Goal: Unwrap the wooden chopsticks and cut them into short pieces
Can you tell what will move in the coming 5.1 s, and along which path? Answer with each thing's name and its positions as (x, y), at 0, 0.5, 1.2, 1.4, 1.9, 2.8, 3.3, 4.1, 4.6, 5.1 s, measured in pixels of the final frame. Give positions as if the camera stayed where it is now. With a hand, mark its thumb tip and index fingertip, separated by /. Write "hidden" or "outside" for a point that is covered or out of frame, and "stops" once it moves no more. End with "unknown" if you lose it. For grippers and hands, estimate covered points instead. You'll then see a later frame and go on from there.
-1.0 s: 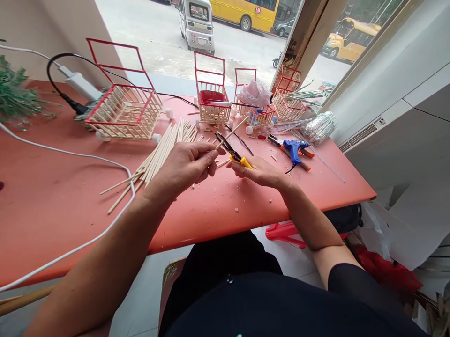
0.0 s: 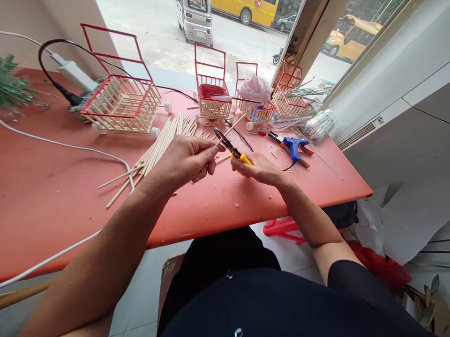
left hand: (230, 152)/(220, 161) (225, 154)/(221, 162) (227, 152)/(221, 162) (229, 148)/(226, 156) (229, 149)/(226, 154) (223, 148)/(220, 160) (221, 149)/(220, 163) (223, 147)/(223, 158) (222, 146)/(221, 161) (228, 145)/(226, 154)
right hand: (224, 159)/(237, 172) (221, 159)/(243, 170) (223, 160)/(243, 167) (224, 156)/(242, 162) (225, 157)/(232, 167) (223, 157)/(238, 166) (220, 158)/(240, 168) (222, 155)/(240, 162) (224, 154)/(239, 163) (227, 152)/(238, 158)

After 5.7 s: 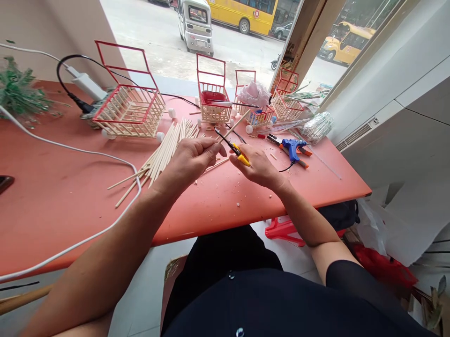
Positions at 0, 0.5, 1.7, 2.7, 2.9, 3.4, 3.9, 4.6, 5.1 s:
wooden chopstick: (231, 129) (228, 131) (228, 135) (232, 133) (233, 133) (233, 129) (237, 129) (240, 133) (243, 135)
left hand: (229, 149)/(225, 158) (223, 147)/(224, 157) (221, 149)/(218, 166) (223, 148)/(220, 165) (224, 148)/(221, 165) (224, 146)/(226, 156) (230, 147)/(224, 158) (235, 147)/(228, 156) (236, 150)/(231, 153)
right hand: (225, 155)/(233, 160) (221, 155)/(234, 167) (219, 155)/(241, 167) (224, 154)/(242, 162) (225, 154)/(242, 163) (231, 153)/(235, 153) (237, 154)/(240, 135) (231, 155)/(237, 133) (237, 153)/(239, 128)

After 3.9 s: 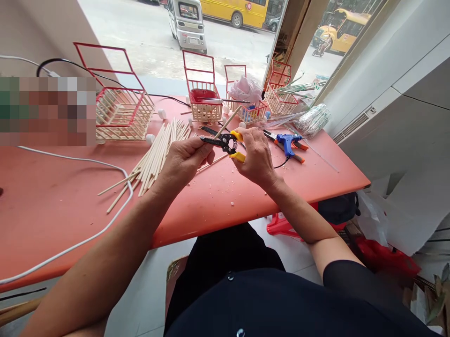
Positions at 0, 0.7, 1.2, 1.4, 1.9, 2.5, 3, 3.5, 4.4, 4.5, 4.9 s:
yellow-handled wire cutter pliers: (228, 142) (227, 144) (228, 144) (228, 144) (228, 143) (228, 145) (229, 146) (221, 144) (224, 151) stops
left hand: (219, 144)/(215, 156) (223, 145)/(219, 155) (224, 147)/(221, 151) (220, 147)/(216, 151) (219, 143)/(218, 150) (220, 143)/(219, 149) (223, 141)/(216, 152) (208, 134)/(205, 150) (211, 143)/(210, 157) stops
right hand: (230, 152)/(231, 132) (223, 153)/(228, 130) (229, 151)/(230, 125) (230, 149)/(232, 120) (227, 151)/(232, 119) (217, 160)/(227, 134) (217, 156)/(230, 157) (205, 145)/(215, 164) (208, 154)/(229, 168) (209, 154)/(229, 167) (214, 157)/(226, 166)

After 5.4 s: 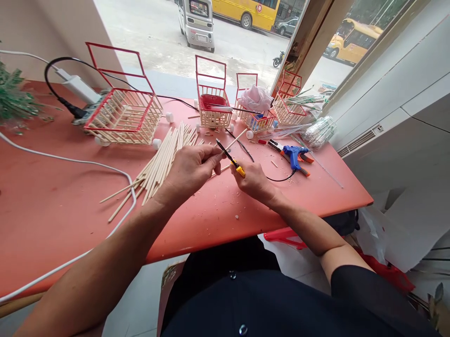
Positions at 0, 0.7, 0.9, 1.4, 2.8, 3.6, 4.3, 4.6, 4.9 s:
left hand: (224, 157)/(222, 168) (236, 158)/(225, 167) (232, 159)/(225, 167) (229, 159)/(227, 165) (221, 160)/(223, 171) (222, 157)/(226, 163) (222, 156)/(225, 169) (227, 156)/(228, 164) (225, 156)/(229, 159)

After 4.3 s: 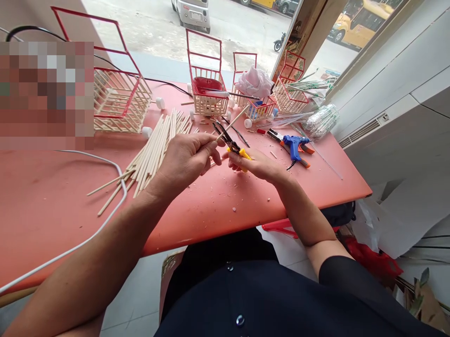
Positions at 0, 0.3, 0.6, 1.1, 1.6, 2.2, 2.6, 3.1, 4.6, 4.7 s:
yellow-handled wire cutter pliers: (235, 147) (235, 146) (235, 147) (234, 148) (232, 150) (253, 130) (260, 125) (269, 119) (236, 147) (236, 147)
wooden chopstick: (230, 125) (228, 126) (227, 127) (225, 130) (224, 130) (215, 125) (209, 122) (201, 118) (225, 159) (225, 160)
wooden chopstick: (222, 158) (222, 158) (222, 158) (222, 158) (222, 158) (218, 162) (218, 149) (209, 128) (230, 137) (230, 138)
left hand: (218, 145)/(221, 159) (223, 145)/(224, 154) (221, 145)/(226, 149) (227, 144)/(224, 155) (225, 145)/(225, 153) (217, 161)/(214, 160) (210, 155)/(213, 157) (223, 133)/(216, 138) (232, 158)/(229, 167) (231, 158)/(228, 167)
right hand: (219, 154)/(224, 162) (220, 154)/(225, 161) (219, 153)/(230, 163) (220, 152)/(233, 165) (218, 152)/(238, 165) (245, 115)/(243, 148) (257, 110)/(247, 143) (262, 107)/(247, 137) (229, 153)/(231, 150) (230, 155)/(230, 150)

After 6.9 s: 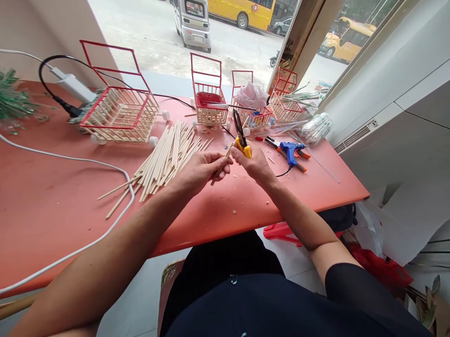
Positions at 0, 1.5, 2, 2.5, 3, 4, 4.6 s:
yellow-handled wire cutter pliers: (241, 139) (234, 154) (235, 156) (234, 157) (233, 155) (238, 154) (246, 155)
wooden chopstick: (220, 168) (203, 163) (202, 166) (203, 166) (203, 165) (218, 158) (211, 154)
wooden chopstick: (229, 153) (218, 148) (218, 151) (217, 152) (217, 151) (227, 140) (210, 132)
left hand: (239, 160)/(229, 166) (220, 161)/(225, 156) (218, 163)/(225, 156) (218, 164)/(223, 160) (220, 161)/(221, 159) (232, 157)/(225, 159) (222, 147)/(215, 154)
right hand: (225, 145)/(235, 153) (220, 160)/(226, 173) (221, 161)/(227, 173) (221, 162)/(231, 174) (220, 161)/(228, 172) (225, 160)/(237, 168) (234, 161)/(245, 169)

